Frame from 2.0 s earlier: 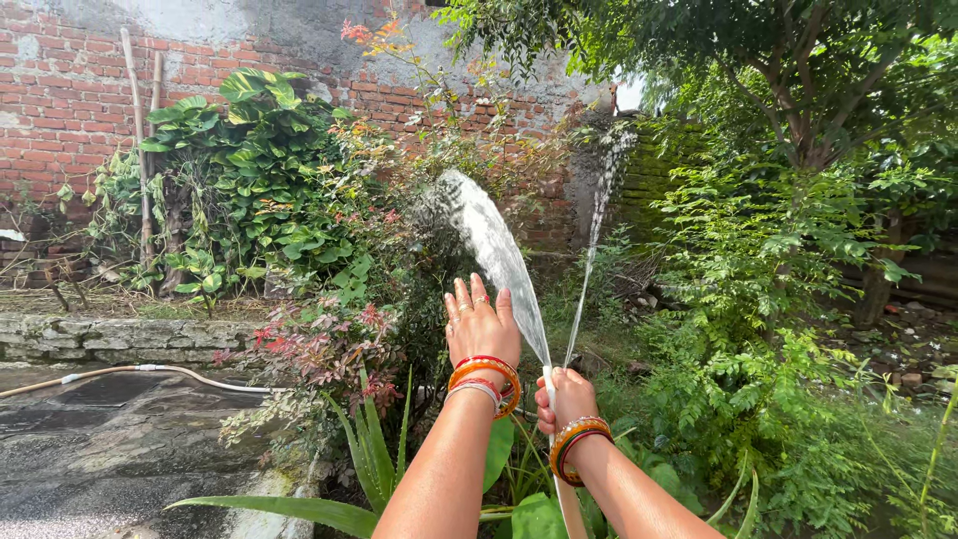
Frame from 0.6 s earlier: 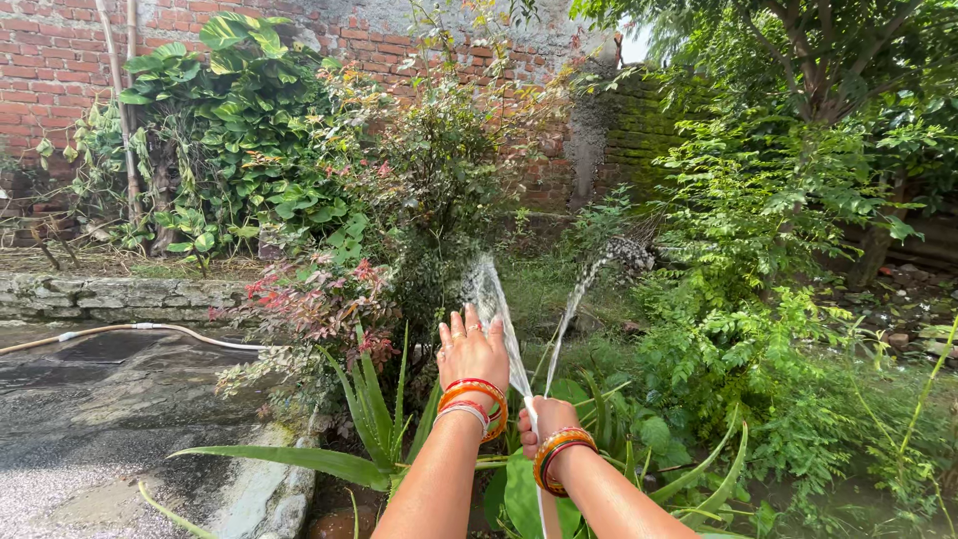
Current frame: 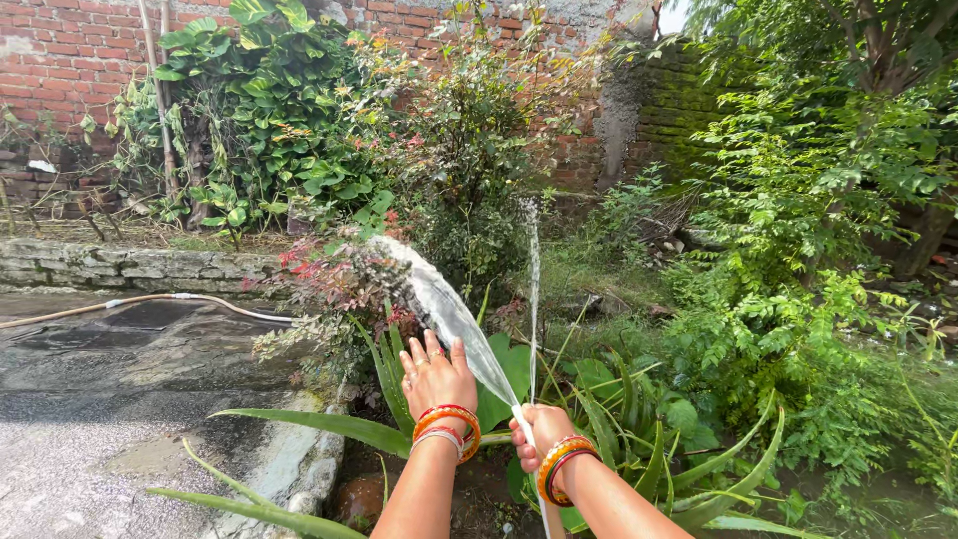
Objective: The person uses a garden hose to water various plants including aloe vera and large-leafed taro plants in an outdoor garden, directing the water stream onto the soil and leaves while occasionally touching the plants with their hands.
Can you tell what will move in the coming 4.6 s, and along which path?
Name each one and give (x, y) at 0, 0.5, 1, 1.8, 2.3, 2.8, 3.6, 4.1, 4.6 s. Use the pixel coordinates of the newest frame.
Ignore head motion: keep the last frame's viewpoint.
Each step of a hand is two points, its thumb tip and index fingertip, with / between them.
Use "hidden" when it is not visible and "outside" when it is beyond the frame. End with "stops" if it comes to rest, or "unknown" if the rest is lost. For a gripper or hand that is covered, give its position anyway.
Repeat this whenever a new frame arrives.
white and tan garden hose: (549, 512) outside outside outside outside outside outside outside outside
left hand: (456, 340)/(424, 331) (418, 376)/(385, 365) (413, 368)/(381, 357) (454, 372)/(419, 361) (473, 375)/(436, 363) (488, 383)/(453, 371) (529, 389)/(495, 371) (527, 389)/(493, 375) (512, 410)/(488, 393)
right hand: (524, 409)/(516, 423) (503, 430)/(495, 447) (502, 469)/(491, 489) (514, 446)/(504, 462) (527, 433)/(515, 450) (543, 429)/(528, 443) (558, 434)/(543, 445) (558, 426)/(544, 439) (551, 426)/(537, 442)

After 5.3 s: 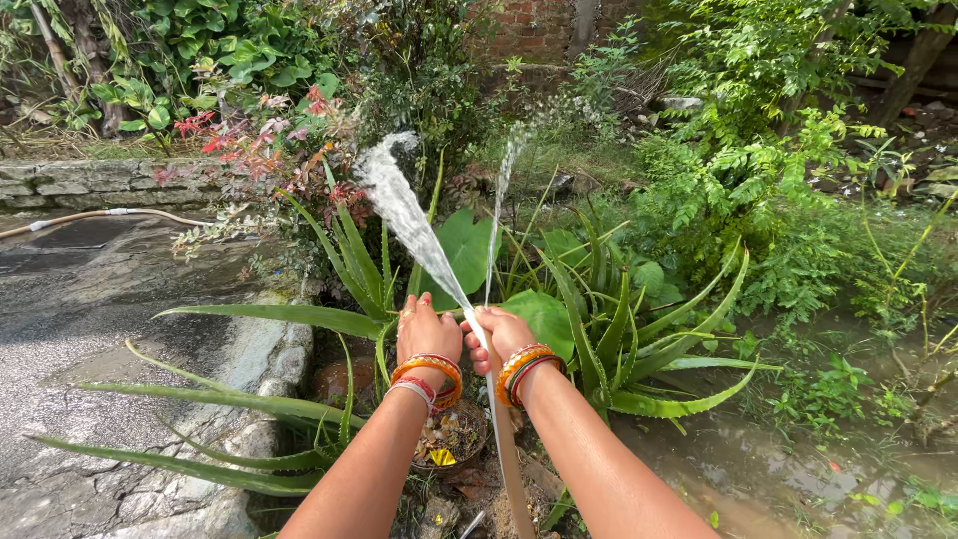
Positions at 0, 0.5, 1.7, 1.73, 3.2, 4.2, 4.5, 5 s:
white and tan garden hose: (501, 424) (483, 430) (626, 452) (645, 458) hidden outside outside hidden
left hand: (447, 313)/(425, 294) (380, 317)/(357, 301) (629, 311)/(600, 299) (654, 319)/(623, 307) outside unknown
right hand: (480, 309)/(468, 325) (459, 329)/(452, 346) (677, 323)/(664, 332) (702, 328)/(686, 338) outside unknown

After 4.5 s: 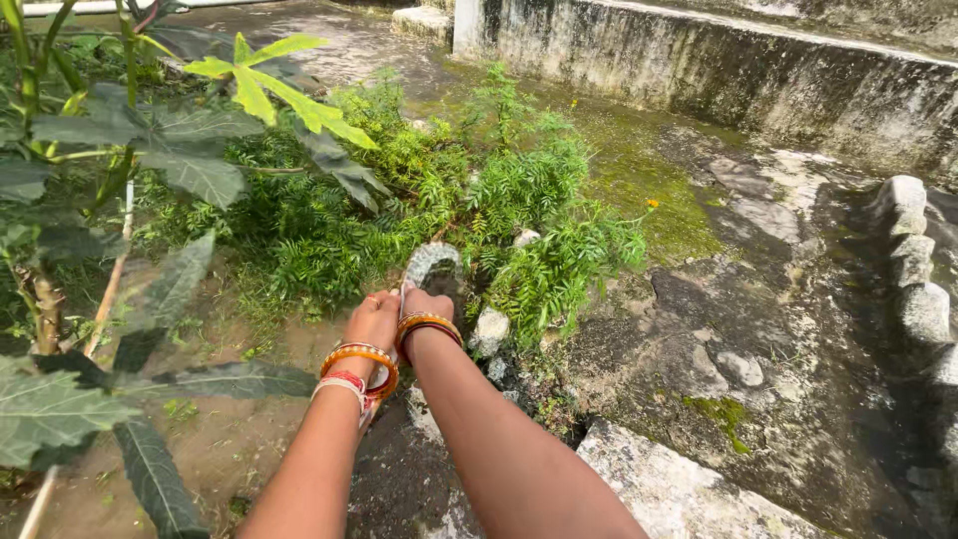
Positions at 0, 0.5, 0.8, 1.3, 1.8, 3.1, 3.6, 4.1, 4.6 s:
white and tan garden hose: (368, 412) (392, 325) (303, 389) (368, 312) (493, 375) (559, 375) (527, 379) (533, 388) (534, 372)
left hand: (397, 292)/(398, 301) (388, 320)/(398, 333) (286, 474)/(267, 495) (330, 334)/(311, 323) (528, 316)/(510, 316) (463, 281)/(445, 282) (427, 293)/(415, 293) (439, 283)/(419, 270) (473, 259)/(449, 249)
right hand: (412, 287)/(420, 302) (402, 272)/(393, 282) (379, 282)/(365, 288) (461, 253)/(451, 255) (495, 239)/(492, 249) (509, 283)/(523, 286) (473, 288)/(491, 289) (476, 299)/(493, 303) (509, 267)/(518, 277)

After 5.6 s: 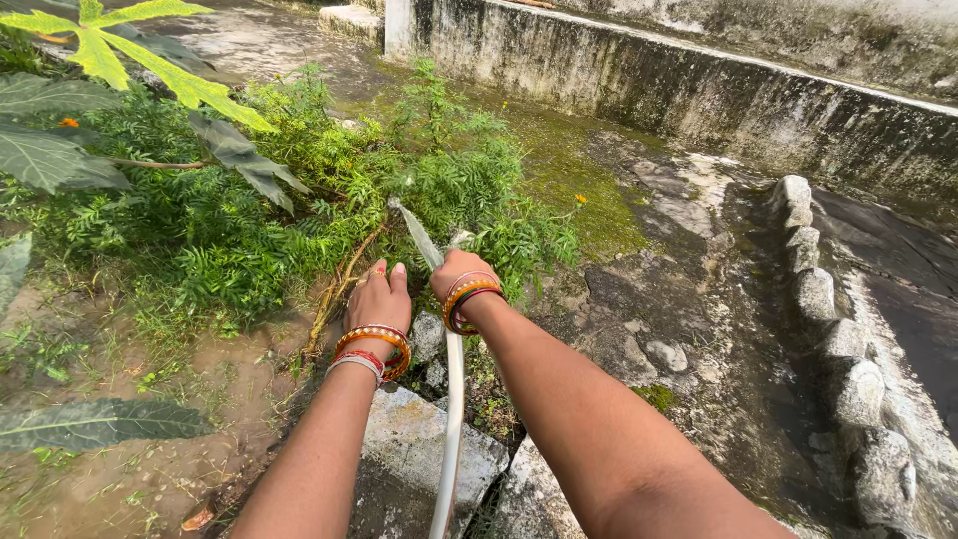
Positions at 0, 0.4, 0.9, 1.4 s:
white and tan garden hose: (455, 371) (451, 363) (435, 350) (435, 340)
left hand: (397, 266)/(380, 261) (386, 255)/(367, 248) (374, 241)/(354, 234) (387, 225)/(366, 216)
right hand: (442, 270)/(448, 271) (437, 258)/(445, 260) (423, 243)/(431, 246) (426, 230)/(435, 230)

